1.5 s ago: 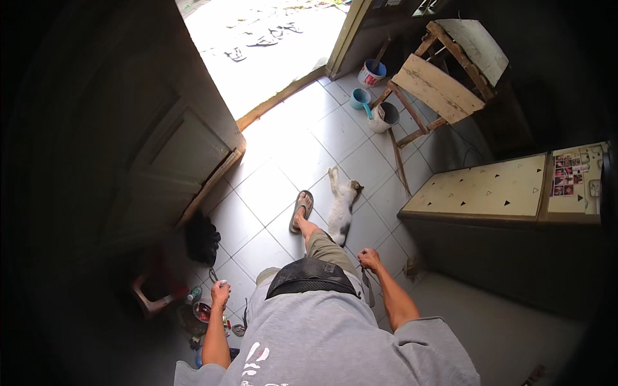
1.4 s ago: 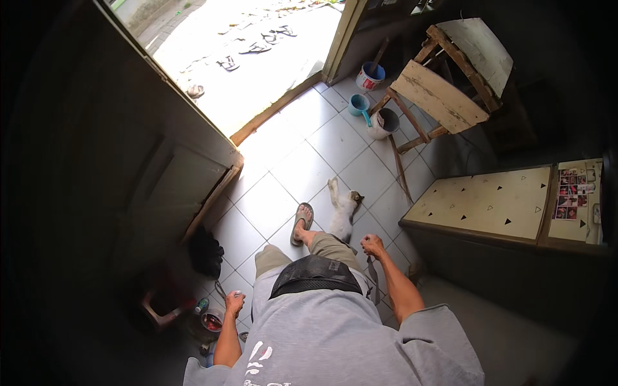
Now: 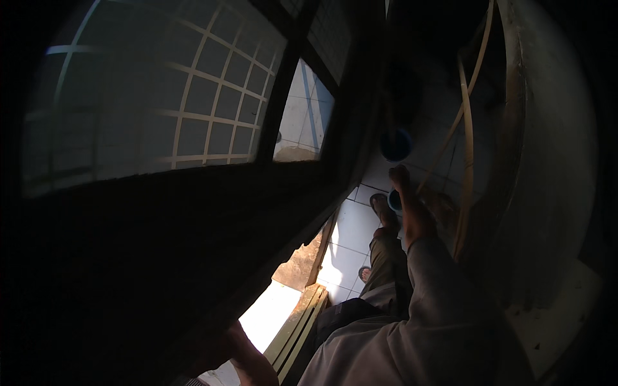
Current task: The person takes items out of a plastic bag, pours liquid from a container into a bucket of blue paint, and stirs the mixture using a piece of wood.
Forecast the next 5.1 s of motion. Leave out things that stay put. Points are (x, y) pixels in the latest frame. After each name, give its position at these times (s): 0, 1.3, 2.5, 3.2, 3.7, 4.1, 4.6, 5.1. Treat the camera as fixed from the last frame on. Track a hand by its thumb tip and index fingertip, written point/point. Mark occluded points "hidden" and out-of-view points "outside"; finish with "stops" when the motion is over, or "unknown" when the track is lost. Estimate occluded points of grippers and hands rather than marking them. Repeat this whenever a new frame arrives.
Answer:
white bucket of blue paint: (395, 144) (395, 144) (395, 144) (397, 148) (395, 159) (387, 179) (380, 210) (384, 261)
flat wooden stirring stick: (383, 111) (383, 111) (383, 111) (383, 111) (388, 121) (386, 141) (367, 190) (342, 271)
left hand: (168, 321)/(161, 288) (307, 215)/(295, 211) (299, 221)/(288, 217) (276, 225)/(266, 221) (266, 230)/(256, 224) (241, 240)/(232, 228) (238, 274)/(196, 250) (356, 278)/(352, 260)
right hand: (389, 172)/(390, 171) (401, 122)/(400, 116) (404, 125)/(405, 118) (396, 165)/(397, 165) (394, 176)/(396, 175) (385, 196)/(387, 193) (386, 231)/(387, 226) (398, 277)/(397, 272)

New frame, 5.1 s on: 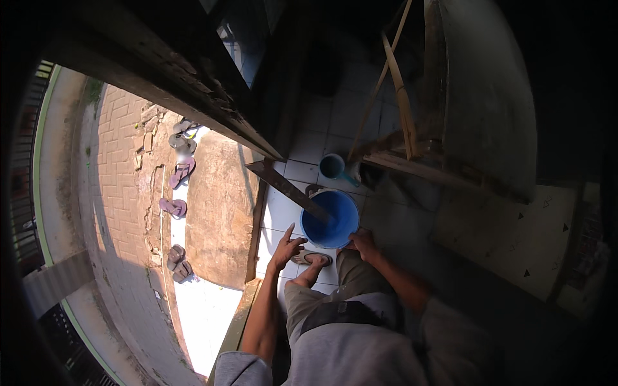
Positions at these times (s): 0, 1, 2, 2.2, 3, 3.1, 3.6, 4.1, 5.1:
white bucket of blue paint: (329, 218) (276, 239) (296, 233) (294, 237) (284, 263) (285, 269) (294, 302) (316, 319) (345, 320)
flat wooden stirring stick: (289, 190) (229, 270) (256, 242) (253, 247) (245, 281) (247, 288) (266, 324) (302, 348) (355, 343)
large black plastic bag: hidden hidden hidden hidden (333, 118) (327, 123) (317, 136) (314, 148) (309, 156)
left hand: (302, 241)/(293, 225) (286, 265)/(282, 259) (309, 253)/(305, 250) (308, 257)/(303, 254) (303, 281)/(299, 278) (303, 286)/(299, 284) (315, 315)/(311, 311) (338, 326)/(336, 322) (363, 319)/(361, 317)
right hand: (348, 235)/(346, 232) (325, 153)/(328, 142) (310, 186)/(317, 188) (309, 181)/(314, 182) (319, 132)/(321, 130) (314, 142)/(316, 139) (313, 179)/(318, 175) (318, 192)/(319, 186) (315, 198)/(317, 197)

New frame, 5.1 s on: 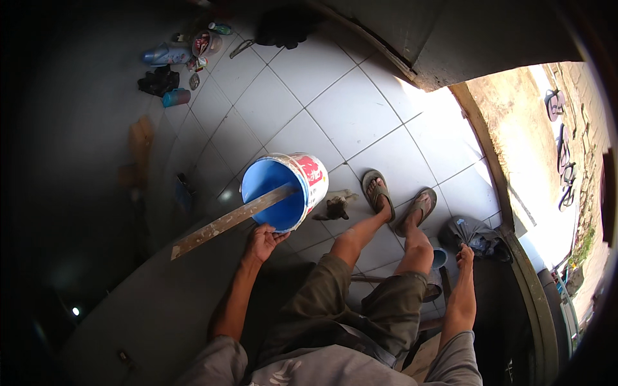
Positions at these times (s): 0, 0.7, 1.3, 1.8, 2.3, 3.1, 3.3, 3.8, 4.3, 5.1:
white bucket of blue paint: (283, 191) (229, 154) (173, 131) (145, 140) (137, 138) (139, 118) (145, 113) (156, 107) stops
flat wooden stirring stick: (232, 219) (193, 189) (139, 163) (126, 162) (120, 154) (126, 128) (132, 122) (143, 109) stops
large black plastic bag: (472, 237) (462, 215) (416, 170) (358, 129) (289, 113) (221, 130) (221, 133) (232, 136) (204, 123) (171, 124)
left hand: (271, 227)/(277, 221) (235, 196)/(242, 189) (180, 167)/(188, 162) (152, 166)/(159, 163) (143, 159)/(149, 157) (146, 131)/(149, 130) (150, 125)/(154, 124) (159, 117)/(162, 115) (155, 114)/(159, 113) (138, 92)/(143, 90)
right hand: (462, 241)/(463, 247) (440, 226)/(441, 218) (395, 193)/(390, 184) (328, 164)/(326, 156) (258, 146)/(260, 144) (194, 158)/(196, 158) (191, 162)/(198, 161) (200, 167)/(205, 168) (181, 159)/(183, 159) (150, 86)/(153, 86)

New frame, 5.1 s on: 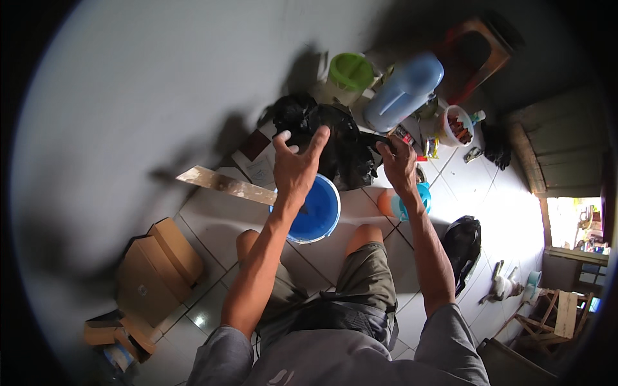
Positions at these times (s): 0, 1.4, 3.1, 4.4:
crumpled black plastic bag: (344, 147) (363, 159) (480, 162) (477, 188)
left hand: (323, 138)/(294, 137) (349, 190)/(350, 153) (283, 249)/(268, 239) (429, 265)/(419, 243)
right hand: (380, 143)/(387, 148) (385, 185)/(386, 163) (494, 156)/(499, 154) (437, 295)/(439, 293)

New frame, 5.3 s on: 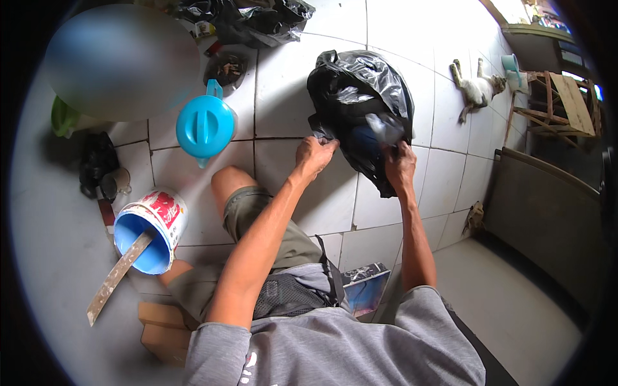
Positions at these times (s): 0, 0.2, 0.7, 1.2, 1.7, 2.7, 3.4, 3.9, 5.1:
knotted plastic bag of blue paint: (367, 141) (373, 144) (366, 146) (359, 149) (355, 149) (375, 187) (353, 220) (211, 267) (195, 241)
left hand: (343, 137)/(327, 149) (354, 148)/(341, 162) (320, 158)/(317, 161) (335, 160)/(333, 156) (326, 155)/(322, 153) (364, 198)/(356, 198) (362, 296)/(356, 290) (214, 346)/(214, 332) (105, 273)/(105, 268)
right hand: (384, 146)/(390, 147) (391, 155)/(391, 153) (385, 159)/(384, 156) (379, 162)/(379, 156) (382, 159)/(378, 156) (418, 192)/(411, 181) (306, 219)/(325, 162) (263, 220)/(276, 176) (217, 248)/(212, 211)

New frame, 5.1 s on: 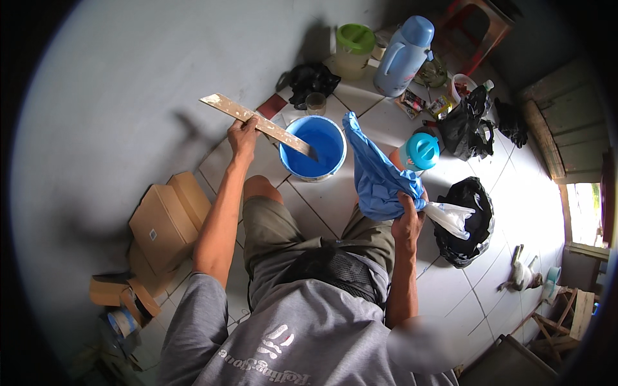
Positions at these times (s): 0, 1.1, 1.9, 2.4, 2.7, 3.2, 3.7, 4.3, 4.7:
flat wooden stirring stick: (259, 124) (243, 107) stops
knotted plastic bag of blue paint: (384, 180) (373, 178) (365, 183) (359, 178) stops
left hand: (257, 115)/(256, 116) (332, 159)/(347, 157) (338, 187)/(379, 200) (348, 179)/(379, 190) (354, 178)/(378, 185) (348, 169)/(371, 175) (363, 182)/(372, 184) (355, 176)/(372, 177) (364, 184)/(379, 187)
right hand: (403, 192)/(411, 180) (397, 186)/(396, 171) (385, 181)/(373, 158) (376, 168)/(370, 148) (352, 165)/(369, 157) (369, 173)/(372, 156) (374, 175)/(371, 163) (370, 175)/(378, 177) (371, 180)/(382, 176)

